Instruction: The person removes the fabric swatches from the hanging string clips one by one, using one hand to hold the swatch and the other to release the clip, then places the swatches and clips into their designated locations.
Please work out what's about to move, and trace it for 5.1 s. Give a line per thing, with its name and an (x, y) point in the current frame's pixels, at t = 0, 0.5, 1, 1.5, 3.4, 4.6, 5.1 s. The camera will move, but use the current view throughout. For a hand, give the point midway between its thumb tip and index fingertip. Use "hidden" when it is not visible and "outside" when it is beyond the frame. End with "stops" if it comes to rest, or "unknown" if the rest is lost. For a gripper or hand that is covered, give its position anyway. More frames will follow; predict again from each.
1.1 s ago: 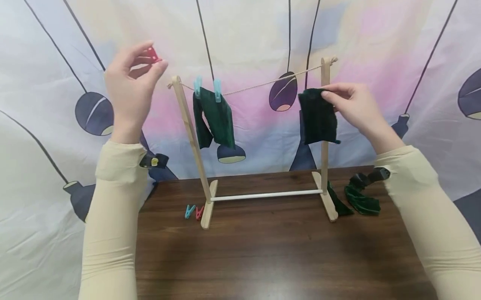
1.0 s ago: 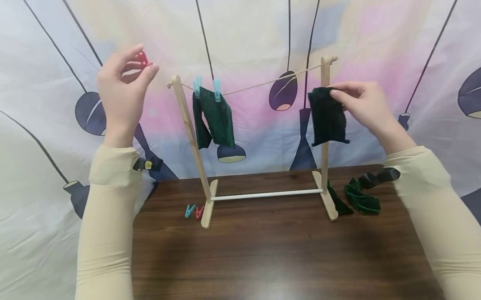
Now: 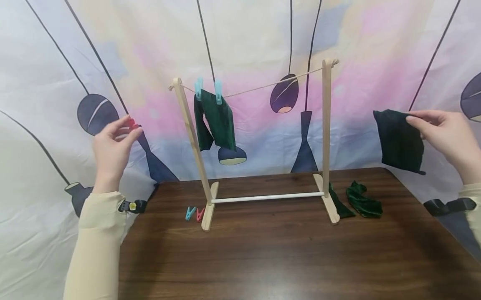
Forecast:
red clothespin: (133, 125) (145, 150) (152, 173) (164, 188) (180, 210) stops
green velvet swatch: (400, 141) (408, 159) (406, 175) (397, 183) (385, 196) hidden hidden
left hand: (128, 121) (141, 147) (148, 171) (157, 188) (173, 212) stops
right hand: (407, 114) (415, 138) (411, 158) (405, 170) (379, 190) unknown

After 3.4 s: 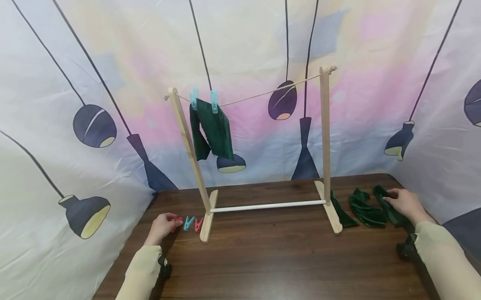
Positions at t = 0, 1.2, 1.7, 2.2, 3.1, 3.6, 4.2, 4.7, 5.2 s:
green velvet swatch: (389, 206) hidden hidden hidden (394, 210) (394, 215) stops
left hand: (171, 222) (171, 222) (173, 222) (173, 223) (166, 222) (161, 209) (178, 191) (191, 177) (202, 151)

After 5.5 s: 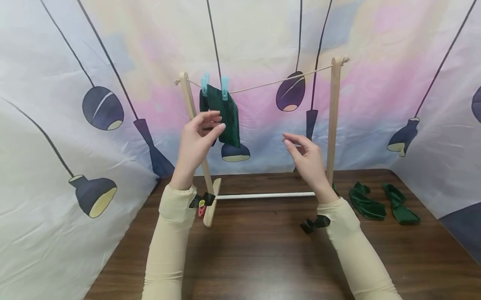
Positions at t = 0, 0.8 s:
left hand: (215, 118) (220, 77)
right hand: (279, 139) (247, 111)

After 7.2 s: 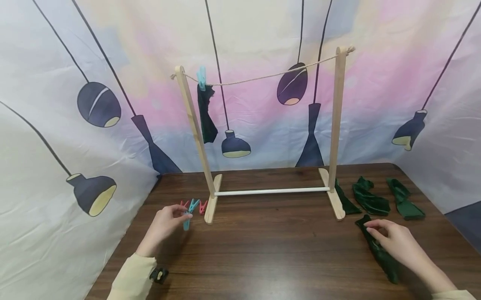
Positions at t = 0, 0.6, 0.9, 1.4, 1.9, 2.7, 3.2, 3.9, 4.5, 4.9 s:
left hand: (182, 214) (186, 220) (186, 222) (186, 221) (186, 220) (175, 196) (165, 161) (176, 131) (171, 90) (176, 77)
right hand: (361, 227) (358, 236) (358, 239) (359, 238) (359, 238) (349, 206) (339, 161) (301, 141) (259, 123) (237, 116)

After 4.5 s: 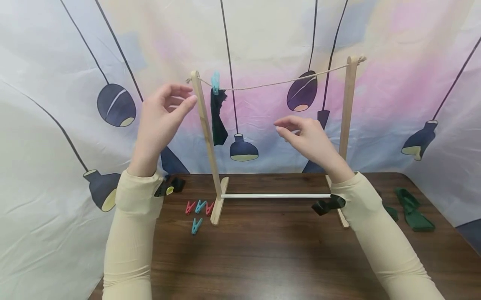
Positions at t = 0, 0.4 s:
left hand: (188, 93) (193, 81)
right hand: (270, 128) (248, 120)

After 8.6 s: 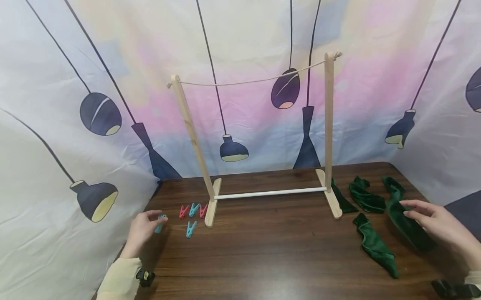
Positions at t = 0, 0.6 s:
green velvet swatch: (407, 223) (403, 235)
right hand: (399, 206) (390, 220)

